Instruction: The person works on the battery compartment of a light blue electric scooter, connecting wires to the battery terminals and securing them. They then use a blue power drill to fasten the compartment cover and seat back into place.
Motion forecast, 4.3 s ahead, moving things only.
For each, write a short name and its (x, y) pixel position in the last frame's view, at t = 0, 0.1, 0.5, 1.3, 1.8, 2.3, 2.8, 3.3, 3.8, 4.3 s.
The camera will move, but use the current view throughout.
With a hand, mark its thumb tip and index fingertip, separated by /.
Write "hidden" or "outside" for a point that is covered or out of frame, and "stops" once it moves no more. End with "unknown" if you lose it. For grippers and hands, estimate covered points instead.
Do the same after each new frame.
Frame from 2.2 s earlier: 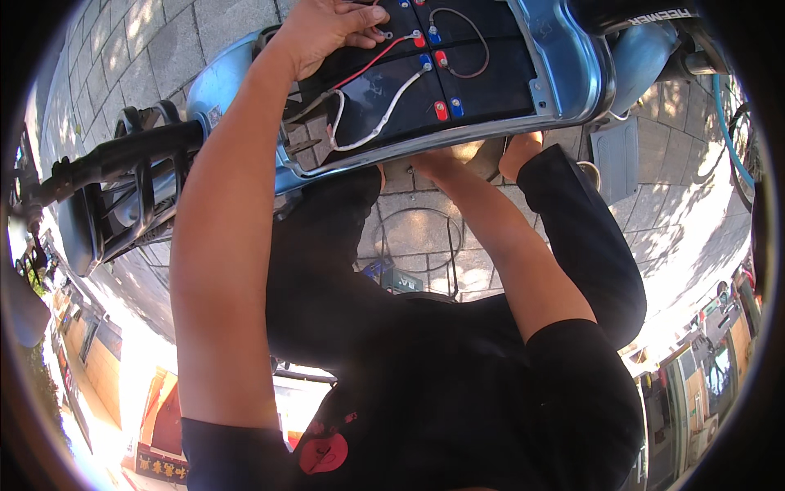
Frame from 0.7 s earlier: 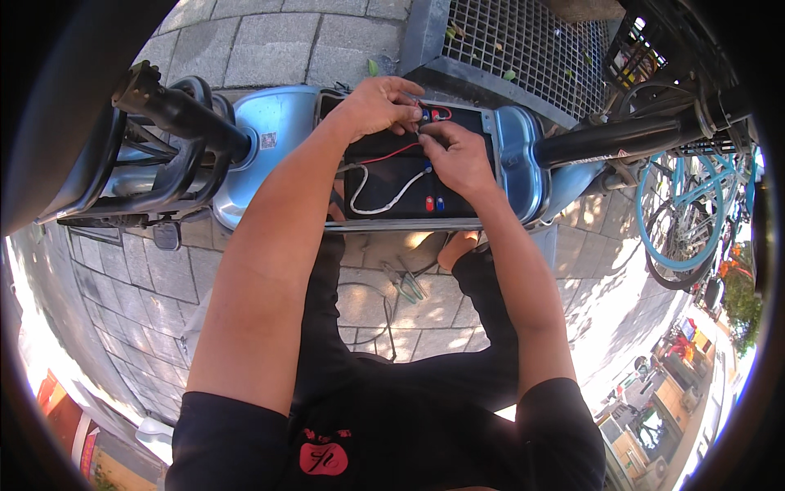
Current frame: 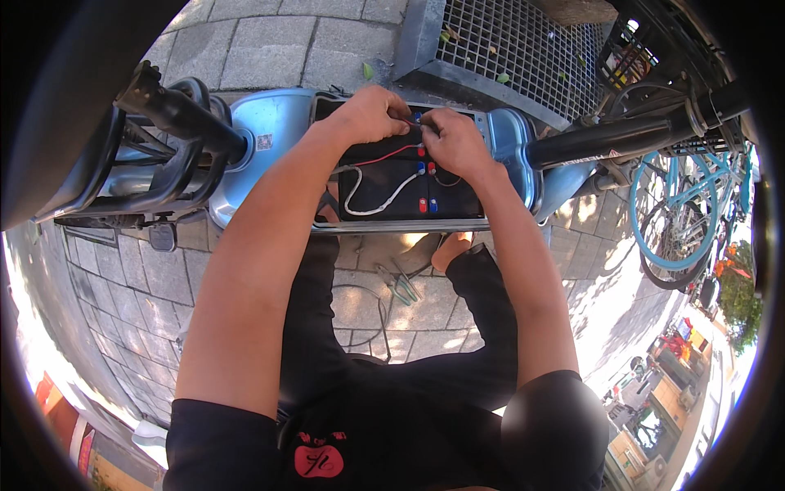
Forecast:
short brown jumper wire: hidden hidden hidden hidden hidden (369, 253) (369, 253) (356, 250) (347, 248) (413, 217)
left hand: (404, 132)/(407, 116) (404, 127)/(408, 112) (411, 123)/(405, 115) (409, 124)/(406, 119) (407, 120)/(405, 116) (395, 116)/(395, 105) (378, 118)/(389, 97) (425, 177)/(401, 125) (440, 195)/(426, 161) (423, 221)/(422, 217)
right hand: (427, 128)/(425, 123) (427, 126)/(424, 121) (425, 122)/(424, 118) (423, 121)/(425, 115) (424, 124)/(424, 115) (415, 113)/(419, 108) (400, 241)/(405, 239) (356, 256)/(348, 244) (361, 276)/(359, 266) (442, 252)/(433, 239)

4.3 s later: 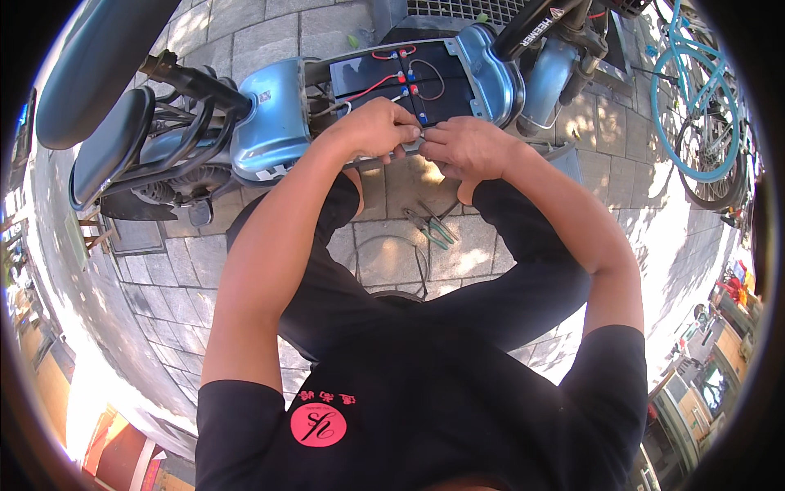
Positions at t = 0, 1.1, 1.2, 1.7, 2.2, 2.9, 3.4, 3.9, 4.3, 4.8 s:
short brown jumper wire: (415, 142) (413, 113) (413, 113) (414, 113) (413, 112) (405, 108) (410, 117) (404, 123) (410, 121) (417, 113)
left hand: (415, 134)/(418, 134) (406, 113)/(400, 113) (407, 116)/(401, 116) (400, 121)/(401, 114) (400, 120)/(401, 113) (399, 116)/(396, 107) (393, 127)/(395, 119) (388, 133)/(399, 123) (402, 129)/(403, 124) (404, 122)/(404, 111)
right hand: (447, 165)/(432, 152) (428, 116)/(426, 109) (428, 117)/(426, 110) (425, 119)/(433, 114) (426, 116)/(427, 112) (415, 110)/(430, 107) (388, 241)/(381, 237) (381, 235)/(378, 231) (388, 240)/(382, 241) (431, 132)/(428, 126)

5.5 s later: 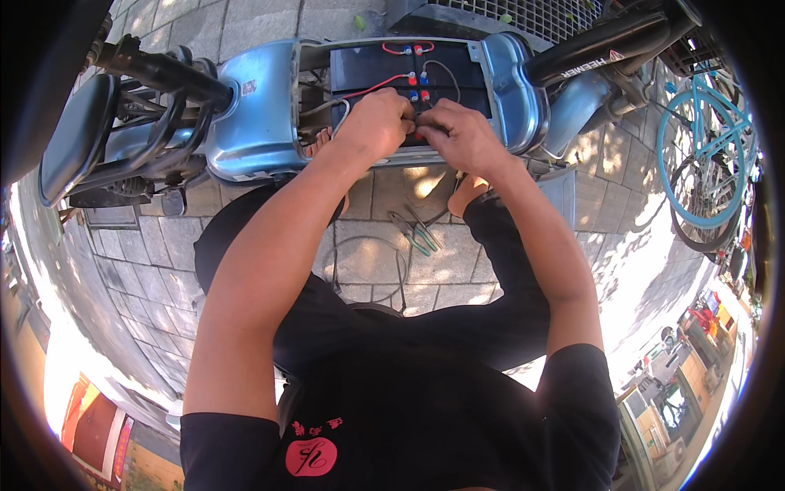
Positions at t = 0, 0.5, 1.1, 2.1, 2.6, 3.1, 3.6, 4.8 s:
blue power drill: (312, 297) (312, 297) (312, 297) (312, 297) (312, 297) (312, 297) (312, 297) (323, 285)
short brown jumper wire: (416, 120) (418, 122) (419, 121) (436, 114) hidden hidden hidden hidden
left hand: (410, 128)/(408, 120) (407, 130)/(411, 126) (409, 133)/(413, 129) (419, 126)/(419, 121) (453, 115)/(451, 97) (462, 111)/(460, 100) (459, 119)/(457, 104) (298, 298)/(298, 302)
right hand: (426, 131)/(423, 122) (431, 129)/(425, 121) (425, 128)/(433, 127) (434, 125)/(435, 118) (451, 113)/(450, 101) (462, 113)/(460, 90) (462, 111)/(463, 96) (450, 93)/(464, 87)

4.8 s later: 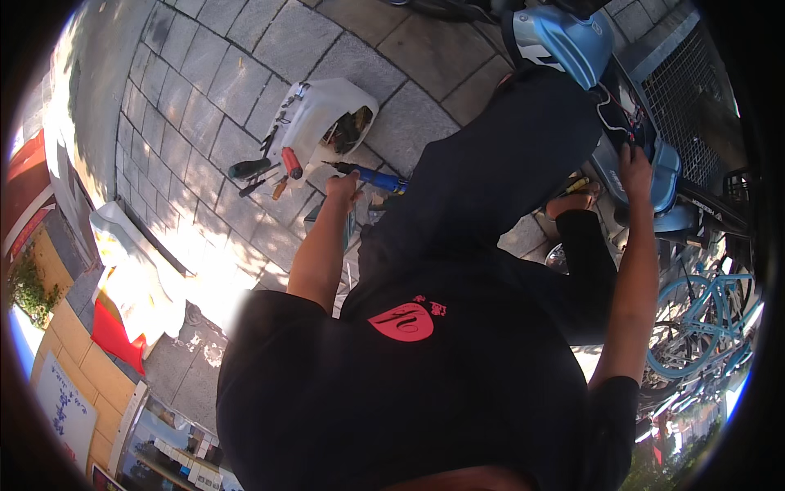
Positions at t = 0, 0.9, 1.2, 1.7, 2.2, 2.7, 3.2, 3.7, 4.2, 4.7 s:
blue power drill: (381, 180) (399, 139) (572, 308) (618, 318) (624, 337) (615, 297) (622, 276) (602, 258) (619, 235) (665, 244)
left hand: (357, 173)/(347, 177) (381, 137)/(355, 92) (203, 184)/outside (656, 74)/(652, 143) (724, 193)/(700, 228) (681, 109)/(658, 173) (681, 123)/(660, 175) (661, 183)/(636, 200) (627, 135)/(622, 153) (623, 260)/(649, 269)
right hand: (623, 144)/(628, 149) (650, 159)/(650, 155) (588, 268)/(623, 185) (574, 305)/(612, 249) (565, 299)/(607, 253) (561, 297)/(590, 243) (585, 275)/(583, 224) (570, 261)/(566, 225) (624, 299)/(631, 256) (692, 232)/(682, 216)

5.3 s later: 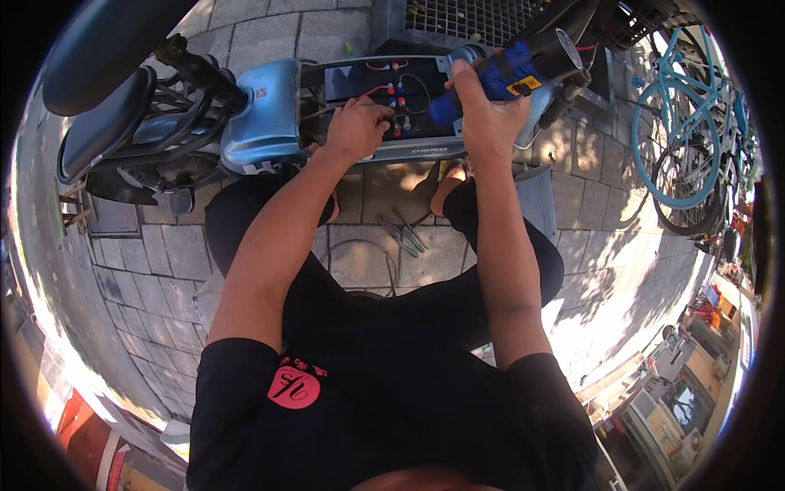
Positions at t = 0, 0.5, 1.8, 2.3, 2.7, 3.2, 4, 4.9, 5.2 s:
blue power drill: (497, 79) (462, 70) (448, 76) (439, 74) (446, 59) (476, 74) (443, 59) (473, 57) (474, 56)
left hand: (384, 128)/(388, 114) (393, 137)/(392, 118) (396, 136)/(396, 119) (394, 135)/(396, 117) (391, 139)/(399, 122) (395, 139)/(402, 123) (394, 139)/(399, 120) (408, 130)/(408, 117) (422, 144)/(419, 123)
right hand: (458, 65)/(486, 56) (419, 67)/(444, 54) (405, 81)/(425, 75) (397, 85)/(411, 74) (402, 85)/(419, 55) (432, 81)/(455, 60) (406, 79)/(418, 63) (436, 55)/(452, 47) (437, 54)/(453, 46)

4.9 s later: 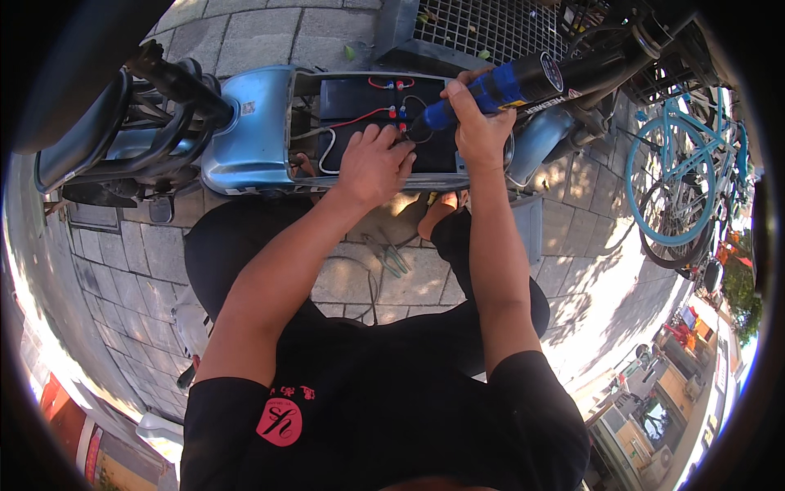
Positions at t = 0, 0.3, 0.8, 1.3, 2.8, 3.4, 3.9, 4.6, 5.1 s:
blue power drill: (491, 92) (493, 91) (477, 79) (447, 72) (446, 63) (472, 57) (467, 50) (443, 36) (476, 44)
left hand: (406, 158)/(408, 144) (419, 175)/(418, 151) (421, 175)/(421, 151) (421, 173)/(420, 149) (422, 174)/(421, 151) (382, 114)/(381, 107) (381, 114)/(380, 109) (382, 115)/(382, 109) (385, 120)/(397, 98)
right hand: (451, 85)/(469, 77) (452, 84)/(470, 76) (434, 69)/(459, 69) (405, 79)/(424, 70) (404, 67)/(420, 60) (429, 52)/(444, 48) (421, 45)/(436, 42) (399, 44)/(416, 35) (435, 42)/(449, 35)

